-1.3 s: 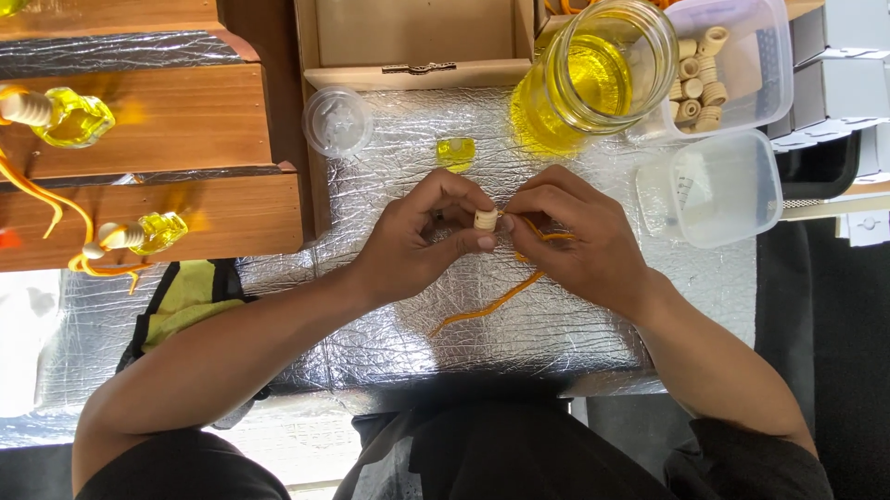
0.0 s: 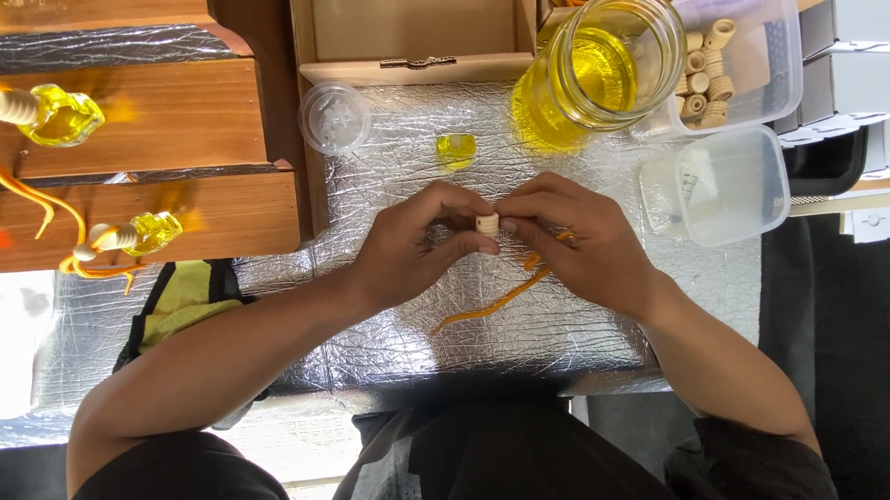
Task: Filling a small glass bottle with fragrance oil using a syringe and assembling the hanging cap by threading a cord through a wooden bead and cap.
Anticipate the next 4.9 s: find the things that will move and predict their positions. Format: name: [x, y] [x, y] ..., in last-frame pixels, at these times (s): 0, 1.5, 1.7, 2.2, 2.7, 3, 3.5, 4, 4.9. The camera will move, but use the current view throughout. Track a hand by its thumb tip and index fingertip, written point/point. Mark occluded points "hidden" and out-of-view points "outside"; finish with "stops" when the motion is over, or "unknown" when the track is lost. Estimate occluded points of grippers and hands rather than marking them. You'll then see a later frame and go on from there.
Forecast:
ribbed wooden cap: [487, 224] [488, 201] [493, 199] [491, 201] [506, 197] [499, 203] [516, 188] [492, 210] [498, 204]
orange cord: [523, 287] [522, 279] [525, 279] [524, 280] [535, 233] [536, 233] [525, 251] [525, 241] [499, 254]
left hand: [489, 237]/[490, 203] [480, 220]/[474, 190] [481, 214]/[477, 194] [476, 209]/[481, 201] [464, 218]/[462, 219] [473, 220]/[475, 206] [456, 219]/[466, 231] [476, 219]/[479, 222] [475, 222]/[477, 232]
right hand: [507, 218]/[488, 208] [495, 217]/[495, 187] [496, 212]/[504, 183] [493, 212]/[502, 182] [499, 211]/[504, 182] [494, 215]/[496, 187] [505, 201]/[512, 173] [489, 220]/[487, 196] [492, 214]/[495, 190]

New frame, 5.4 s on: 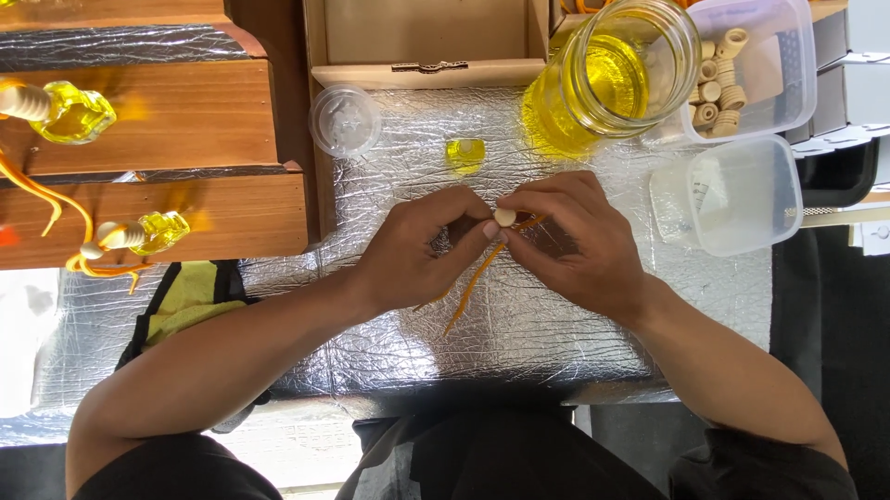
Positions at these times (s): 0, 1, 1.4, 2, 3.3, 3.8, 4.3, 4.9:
ribbed wooden cap: [505, 217] [485, 205] [471, 194] [480, 216] [507, 214] [511, 205] [519, 200] [500, 247]
orange cord: [501, 247] [504, 203] [490, 226] [511, 253] [509, 242] [520, 242] [498, 201] [470, 268]
left hand: [490, 222]/[494, 233] [489, 213]/[485, 211] [473, 198]/[474, 197] [486, 218]/[475, 215] [493, 219]/[492, 221] [482, 212]/[481, 217] [473, 222]/[471, 228] [499, 235]/[484, 222]
right hand: [501, 227]/[502, 204] [519, 211]/[515, 196] [494, 291]/[478, 293] [536, 242]/[527, 238] [515, 212]/[504, 191] [517, 207]/[505, 184] [520, 207]/[509, 183] [502, 254]/[489, 228]

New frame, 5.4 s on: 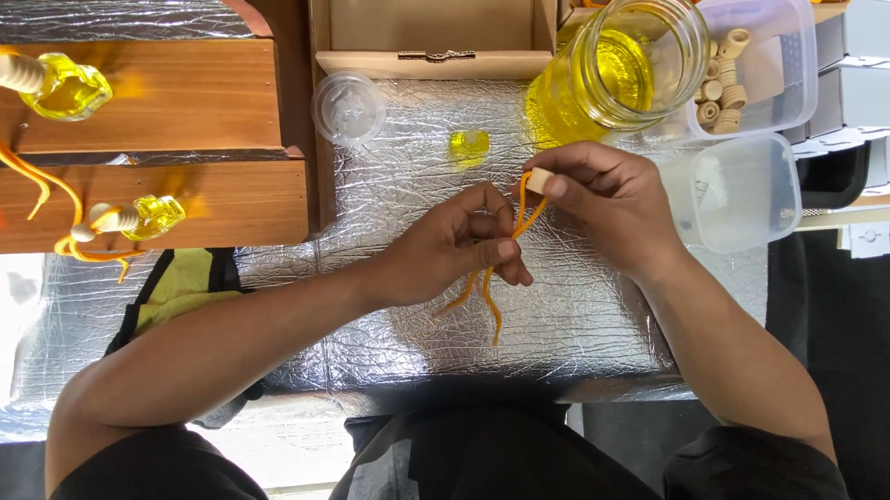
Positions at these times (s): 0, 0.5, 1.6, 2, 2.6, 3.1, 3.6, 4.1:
ribbed wooden cap: [540, 181] [533, 179] [519, 178] [513, 177] [520, 179] [506, 204] [498, 209] [497, 207]
orange cord: [523, 222] [526, 240] [518, 266] [512, 271] [515, 285] [523, 274] stops
left hand: [514, 244]/[513, 236] [520, 279]/[530, 279] [509, 353]/[506, 347] [509, 351]/[497, 360] [513, 365]/[505, 364] [503, 250]/[485, 235] [486, 216]/[485, 209] [481, 210]/[480, 211]
right hand: [542, 181]/[529, 161] [539, 173]/[529, 154] [524, 174]/[516, 155] [517, 182]/[510, 158] [526, 185]/[517, 160] [513, 210]/[505, 185] [499, 226]/[495, 188] [499, 223]/[493, 187]

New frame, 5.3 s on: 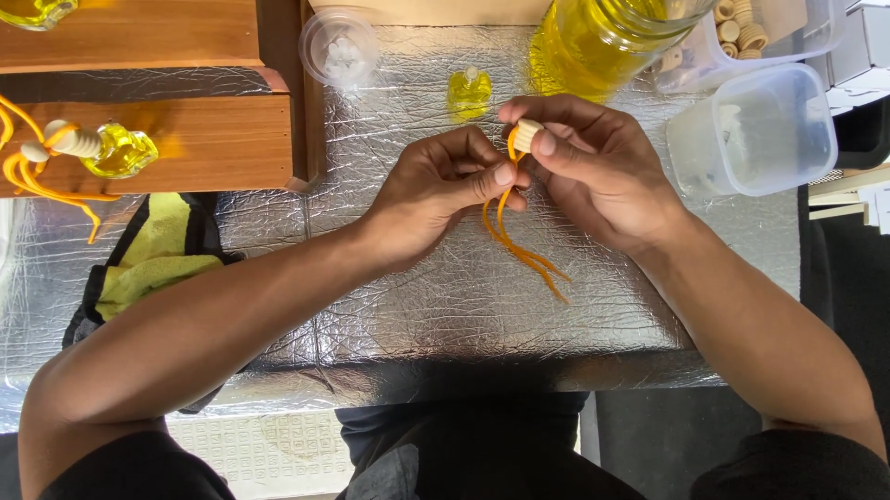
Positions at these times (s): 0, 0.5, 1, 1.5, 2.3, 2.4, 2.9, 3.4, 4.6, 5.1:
ribbed wooden cap: [526, 135] [526, 128] [557, 97] [563, 89] [505, 131] [507, 126] [517, 109] [512, 122] [513, 126] [498, 143]
orange cord: [501, 222] [503, 222] [516, 200] [535, 213] [515, 248] [516, 245] [523, 236] [518, 239] [521, 229] [496, 227]
left hand: [509, 183]/[507, 178] [512, 180]/[525, 186] [517, 197]/[537, 181] [530, 264]/[543, 252] [524, 329]/[518, 327] [525, 325]/[519, 325] [521, 332]/[519, 327] [519, 344]/[513, 343] [537, 262]/[506, 258] [484, 146]/[478, 146]
right hand: [533, 148]/[514, 114] [531, 139]/[526, 106] [563, 110]/[561, 74] [571, 101]/[571, 64] [511, 139]/[508, 107] [513, 133]/[509, 102] [522, 116]/[524, 94] [519, 127]/[513, 101] [525, 130]/[511, 101] [509, 150]/[507, 128]

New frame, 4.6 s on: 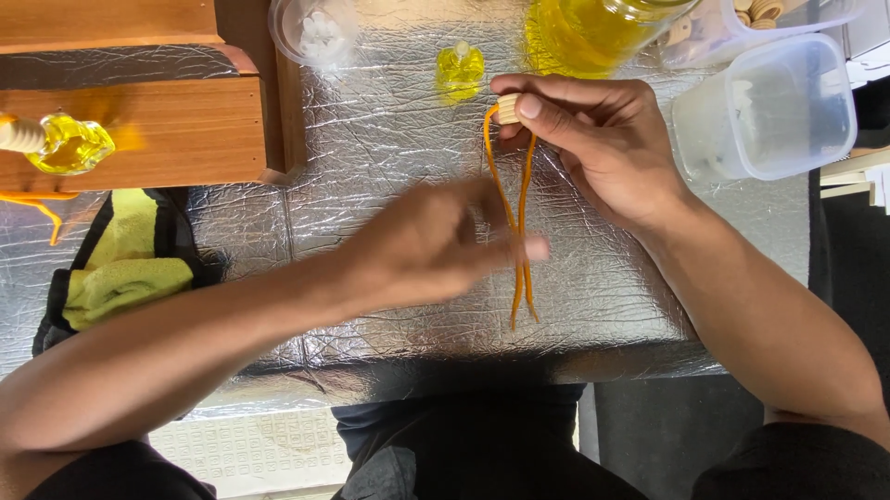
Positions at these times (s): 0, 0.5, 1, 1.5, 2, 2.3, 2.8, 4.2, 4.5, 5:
ribbed wooden cap: [509, 108] [493, 127] [490, 130] [491, 129] [492, 140] [488, 124] stops
orange cord: [519, 219] [493, 217] [489, 225] [487, 224] [477, 225] [482, 217] [529, 220] [525, 149] stops
left hand: [538, 258]/[504, 253] [478, 131]/[472, 132] [475, 139]/[472, 145] [478, 136]/[471, 141] [441, 87]/[482, 103] [465, 119]/[462, 113] [523, 229]/[513, 232] [517, 245]/[567, 226] [520, 239]/[568, 230] [524, 237]/[565, 230]
right hand: [523, 112]/[508, 80] [505, 136]/[504, 111] [502, 139]/[500, 114] [503, 137]/[501, 112] [505, 149]/[509, 122] [488, 141]/[506, 132] [491, 157]/[501, 144] outside outside outside

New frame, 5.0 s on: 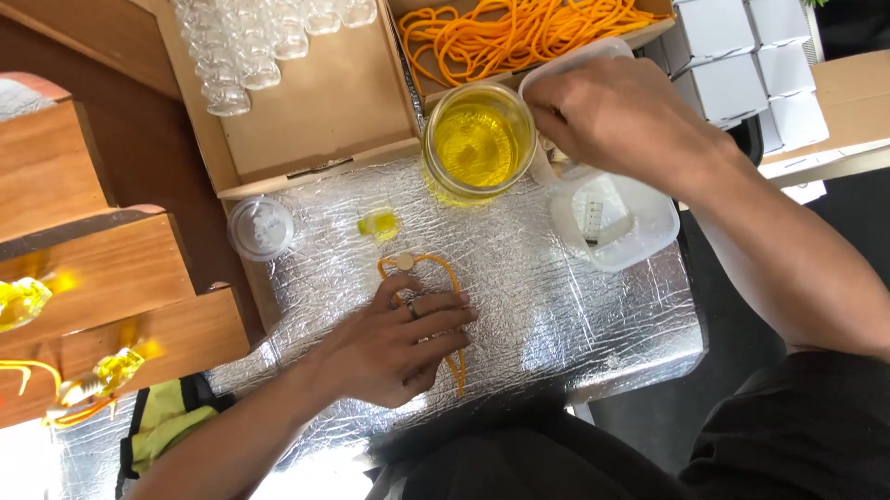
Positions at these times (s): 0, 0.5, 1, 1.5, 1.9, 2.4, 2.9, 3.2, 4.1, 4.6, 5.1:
orange cord: [442, 261] [442, 261] [442, 261] [443, 262] [446, 282] [451, 286] [453, 290] [435, 250] [440, 260] stops
left hand: [439, 354]/[467, 344] [440, 362]/[463, 348] [441, 369]/[461, 358] [444, 367]/[446, 362] [421, 322]/[432, 304] [406, 297]/[417, 284] [452, 364]/[453, 354] [444, 337]/[441, 333] [398, 318]/[406, 314] [422, 321]/[421, 330] [409, 312]/[413, 303]
right hand: [531, 105]/[562, 131] [538, 109]/[536, 131] [539, 111]/[545, 129] [564, 98]/[570, 119] [554, 247]/[533, 235] [427, 273]/[419, 261] [447, 270]/[443, 291] [454, 261]/[434, 276] [426, 312]/[428, 305] [431, 321]/[429, 314] [435, 304]/[420, 301]

